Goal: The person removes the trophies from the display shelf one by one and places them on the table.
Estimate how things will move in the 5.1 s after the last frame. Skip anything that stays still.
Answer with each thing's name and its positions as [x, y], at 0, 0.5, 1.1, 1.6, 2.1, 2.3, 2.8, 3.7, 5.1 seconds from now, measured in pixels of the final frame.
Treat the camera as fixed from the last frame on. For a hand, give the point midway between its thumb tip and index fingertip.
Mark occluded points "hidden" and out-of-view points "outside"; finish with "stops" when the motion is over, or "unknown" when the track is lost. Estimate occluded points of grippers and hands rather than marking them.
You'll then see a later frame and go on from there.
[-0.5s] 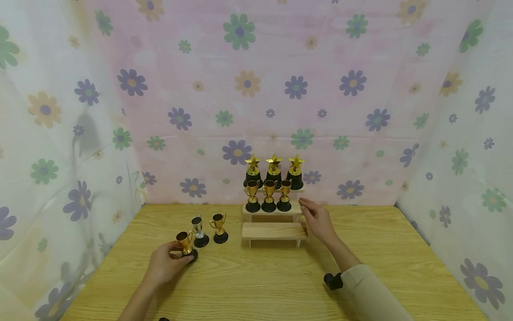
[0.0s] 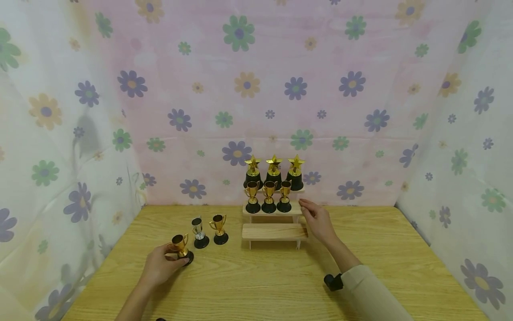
left hand: [180, 254] [179, 256] [169, 238] [190, 228] [212, 221] [220, 218] [234, 210] [246, 202] [251, 203]

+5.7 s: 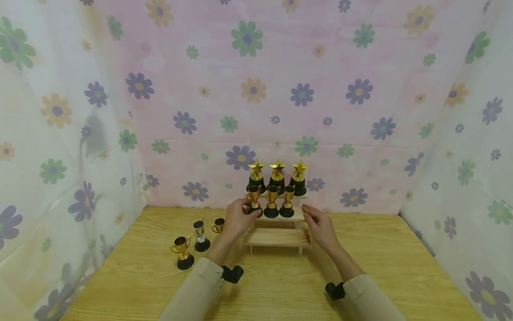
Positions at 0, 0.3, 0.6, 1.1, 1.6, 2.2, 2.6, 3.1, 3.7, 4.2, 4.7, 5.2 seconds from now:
gold cup trophy with black base: [254, 202] [253, 201] [250, 202] [248, 206] [252, 207] [262, 217] [266, 221] [276, 227] [288, 238] [296, 247] [301, 253] [305, 259]
left hand: [253, 208] [252, 207] [249, 208] [247, 213] [251, 217] [260, 226] [264, 228] [274, 233] [284, 246] [292, 254] [298, 261] [301, 266]

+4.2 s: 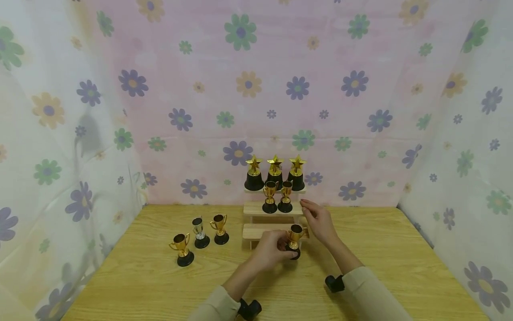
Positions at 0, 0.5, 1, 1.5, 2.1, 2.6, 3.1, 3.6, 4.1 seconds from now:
gold cup trophy with black base: [294, 242] [300, 248] [303, 254] [306, 256] stops
left hand: [291, 249] [297, 256] [300, 260] [303, 263] [304, 264] [295, 258] [279, 247] [265, 231] [257, 212]

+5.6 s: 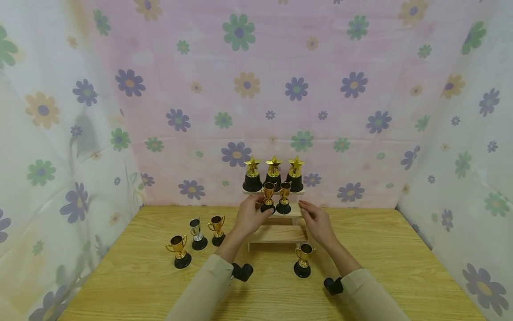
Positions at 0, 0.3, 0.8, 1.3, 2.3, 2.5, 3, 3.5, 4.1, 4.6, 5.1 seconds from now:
gold cup trophy with black base: [268, 199] [268, 199] [268, 198] [268, 199] [265, 200] [265, 201] [266, 207] [270, 219] [276, 235] [287, 256] [300, 276]
left hand: [264, 202] [265, 203] [265, 205] [266, 205] [264, 207] [263, 208] [265, 216] [269, 229] [274, 245] [284, 265] [296, 285]

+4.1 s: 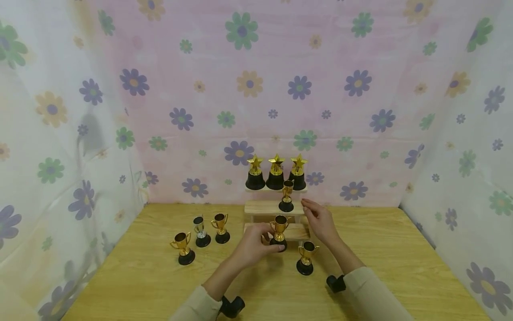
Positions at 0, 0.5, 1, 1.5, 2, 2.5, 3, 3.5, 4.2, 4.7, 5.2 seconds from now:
gold cup trophy with black base: [279, 233] [289, 254] [302, 273] [305, 280] stops
left hand: [276, 243] [287, 263] [298, 283] [301, 289] [286, 275] [270, 230] [271, 211] [280, 201] stops

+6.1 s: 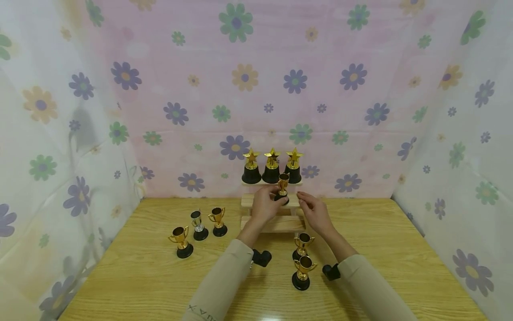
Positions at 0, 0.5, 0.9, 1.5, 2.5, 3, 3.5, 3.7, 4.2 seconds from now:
gold cup trophy with black base: [283, 189] [277, 190] [274, 189] [273, 196] [272, 209] [276, 220] [282, 228] [283, 232] [284, 239]
left hand: [279, 192] [273, 192] [273, 194] [270, 203] [269, 215] [272, 227] [277, 236] [279, 238] [281, 246]

